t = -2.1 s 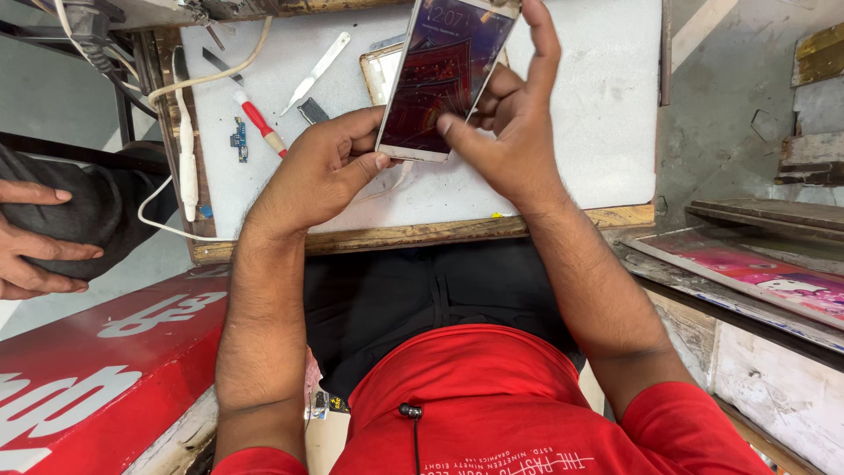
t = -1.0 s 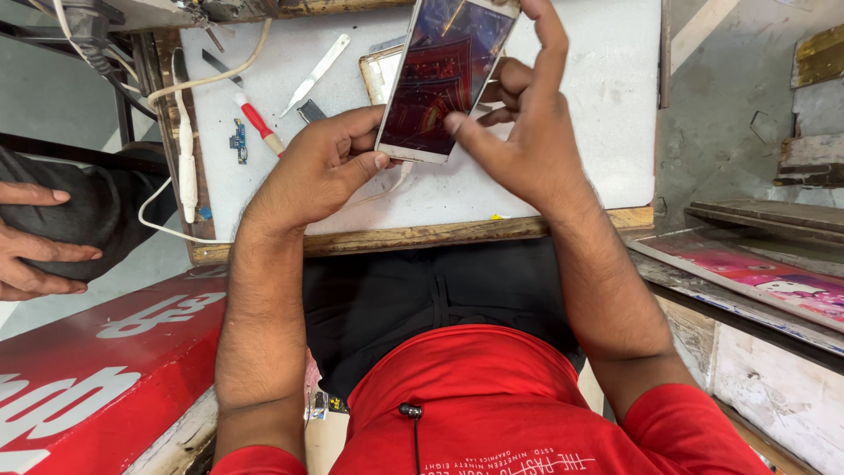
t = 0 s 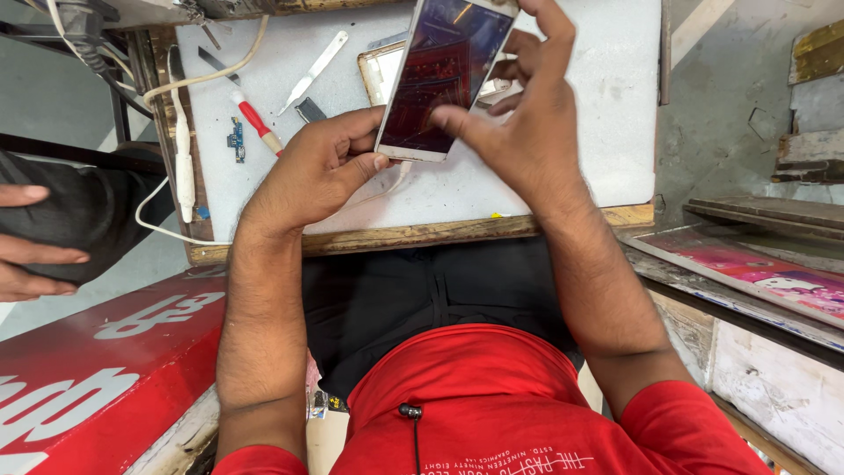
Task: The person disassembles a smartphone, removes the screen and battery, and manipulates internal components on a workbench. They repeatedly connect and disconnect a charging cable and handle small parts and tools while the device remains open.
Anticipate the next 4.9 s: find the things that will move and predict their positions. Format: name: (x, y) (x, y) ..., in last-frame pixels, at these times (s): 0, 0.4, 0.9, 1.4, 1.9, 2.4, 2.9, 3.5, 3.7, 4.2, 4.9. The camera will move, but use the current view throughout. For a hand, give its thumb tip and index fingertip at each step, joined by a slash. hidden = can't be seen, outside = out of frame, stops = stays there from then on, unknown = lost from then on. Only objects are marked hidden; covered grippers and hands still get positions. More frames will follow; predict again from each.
smartphone with cracked screen and open back: (444, 74) (450, 78) (444, 73) (450, 74) (445, 77) (451, 78) (442, 76) (441, 78) (440, 77) (447, 77) (467, 115)
white charging cable: (198, 241) (195, 240) (198, 239) (199, 243) (201, 241) (205, 240) (200, 240) (199, 241) (249, 227) (384, 188) (196, 250)
left hand: (385, 162)/(404, 120) (384, 160)/(405, 115) (384, 157)/(402, 111) (389, 162)/(405, 113) (385, 161)/(404, 112) (392, 164)/(408, 112) (385, 163)/(401, 112) (382, 163)/(399, 111) (375, 148)/(391, 122) (369, 123)/(306, 84) (387, 179)/(398, 138)
right hand: (436, 106)/(521, 8) (492, 69)/(538, 15) (437, 143)/(533, 13) (417, 125)/(538, 12) (461, 125)/(542, 14) (404, 137)/(534, 18) (461, 141)/(539, 22) (450, 142)/(536, 20) (446, 137)/(538, 17) (467, 140)/(536, 21) (524, 137)/(534, 63)

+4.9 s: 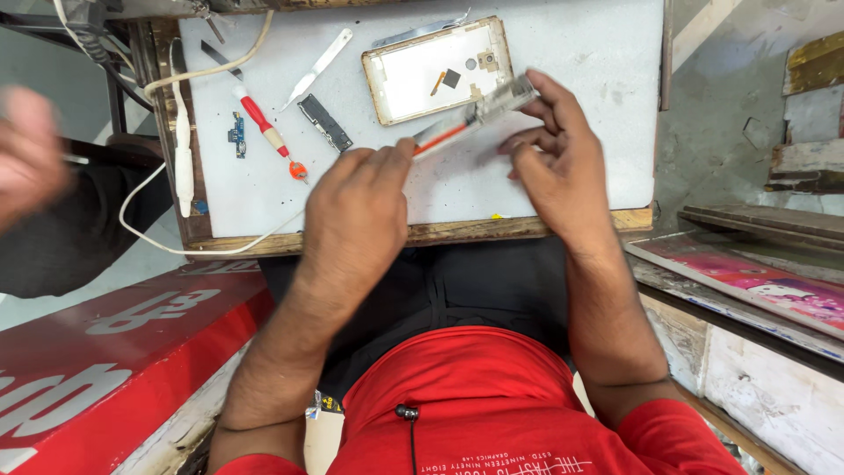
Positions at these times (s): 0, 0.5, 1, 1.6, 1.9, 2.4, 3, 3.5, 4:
smartphone with cracked screen and open back: (468, 119) (460, 154) (458, 161) (460, 162) (462, 161) (463, 161) (464, 162) (457, 157) (454, 157)
left hand: (387, 182)/(398, 141) (407, 214)/(425, 180) (394, 214)/(415, 181) (372, 203)/(378, 171) (377, 180)/(378, 161) (386, 177)/(385, 160) (393, 200)/(393, 172) (403, 213)/(403, 167) (405, 208)/(411, 172)
right hand: (524, 143)/(536, 69) (578, 151)/(554, 106) (542, 177)/(520, 157) (406, 238)/(405, 181) (403, 235)/(406, 180) (402, 235)/(408, 182) (402, 231)/(410, 182) (415, 233)/(414, 173) (532, 125)/(517, 118)

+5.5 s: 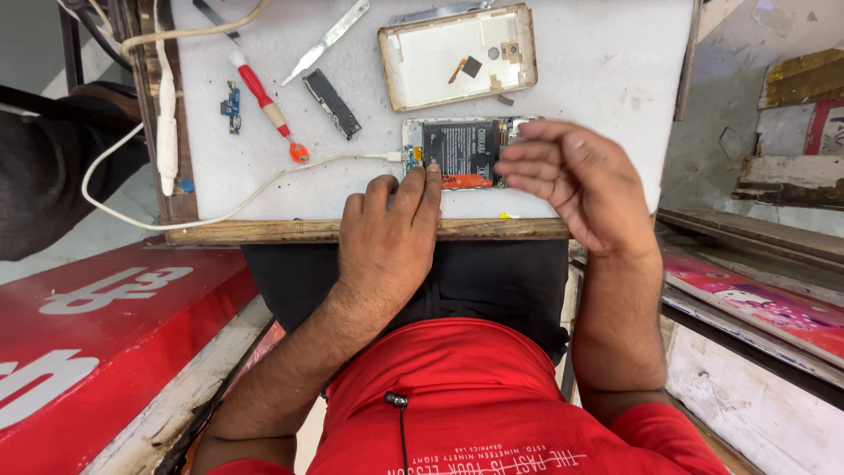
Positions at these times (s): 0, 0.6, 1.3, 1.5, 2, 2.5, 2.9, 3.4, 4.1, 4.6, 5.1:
left hand: (432, 207)/(433, 169) (444, 217)/(433, 168) (444, 219)/(435, 170) (443, 218)/(434, 169) (444, 221)/(435, 169) (443, 223)/(433, 169) (442, 223)/(432, 172) (441, 222)/(433, 173) (435, 215)/(427, 169) (417, 223)/(415, 168) (413, 222)/(405, 162)
right hand: (578, 133)/(532, 136) (477, 128)/(496, 146) (508, 132)/(519, 170) (472, 139)/(492, 166) (521, 138)/(526, 174) (462, 141)/(492, 161) (561, 119)/(542, 156) (471, 139)/(484, 161) (471, 193)/(471, 192) (423, 226)/(424, 182) (422, 231)/(419, 185)

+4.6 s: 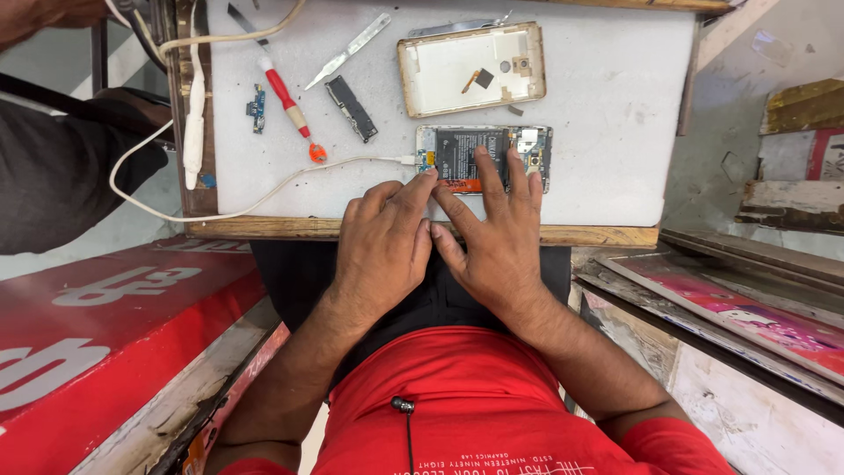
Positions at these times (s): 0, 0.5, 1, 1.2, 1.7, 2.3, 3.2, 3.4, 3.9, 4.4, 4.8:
left hand: (426, 226)/(427, 173) (423, 225)/(418, 167) (423, 210)/(425, 170) (424, 212)/(424, 168) (427, 216)/(424, 172) (427, 211)/(422, 164) (351, 190)/(308, 134) (299, 178)/(244, 126) (403, 218)/(402, 180) (224, 140)/(212, 109) (252, 151)/(222, 106)

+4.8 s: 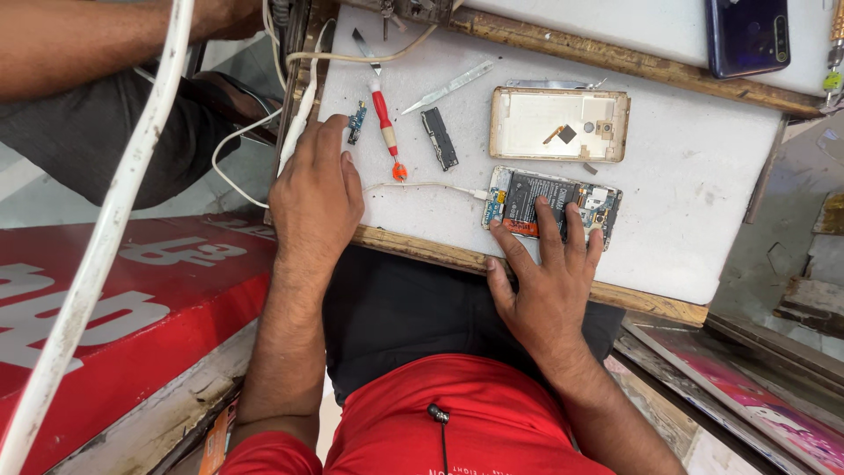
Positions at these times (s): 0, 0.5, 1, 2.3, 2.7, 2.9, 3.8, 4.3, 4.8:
left hand: (349, 158)/(337, 116) (348, 171)/(350, 141) (344, 174)/(354, 141) (342, 150)/(338, 111) (350, 153)/(346, 121) (357, 151)/(344, 115) (312, 142)/(279, 93) (352, 161)/(315, 104) (463, 250)/(486, 203)

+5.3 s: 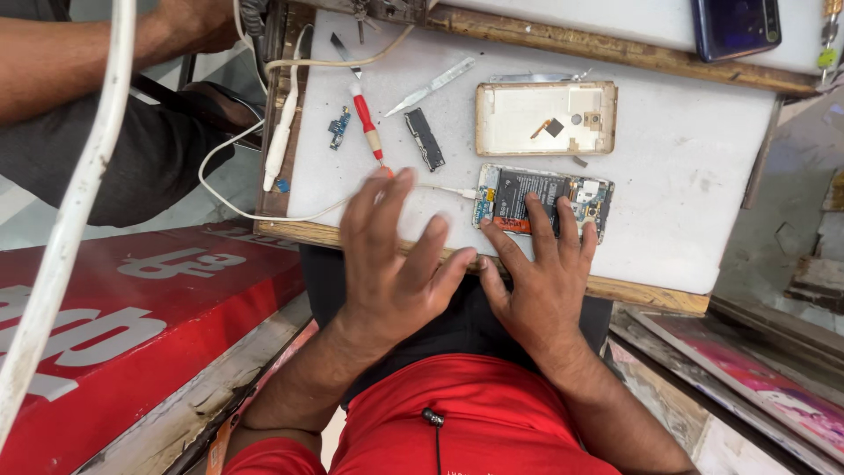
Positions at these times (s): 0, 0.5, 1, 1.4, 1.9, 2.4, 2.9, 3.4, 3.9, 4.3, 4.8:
smartphone with cracked screen and open back: (542, 203) (542, 203) (542, 203) (542, 205) (550, 198) (568, 150) (561, 161) (555, 158) (558, 152) (557, 156) (561, 160)
white charging cable: (268, 218) (268, 218) (268, 218) (268, 218) (255, 212) (234, 191) (234, 167) (225, 126) (226, 122) (209, 129) (217, 140)
left hand: (469, 249)/(451, 206) (472, 254)/(491, 209) (472, 241)/(496, 201) (481, 234)/(498, 200) (487, 209)/(507, 193) (501, 162)/(505, 138) (498, 168)/(501, 144) stops
right hand: (483, 260)/(483, 224) (484, 262)/(487, 227) (533, 264)/(534, 232) (572, 254)/(592, 202) (590, 228)/(612, 182) (632, 189)/(669, 147) (640, 186)/(652, 157) (632, 178)/(647, 151) (587, 194)/(650, 145) (631, 194)/(653, 146) (619, 190)/(654, 154)

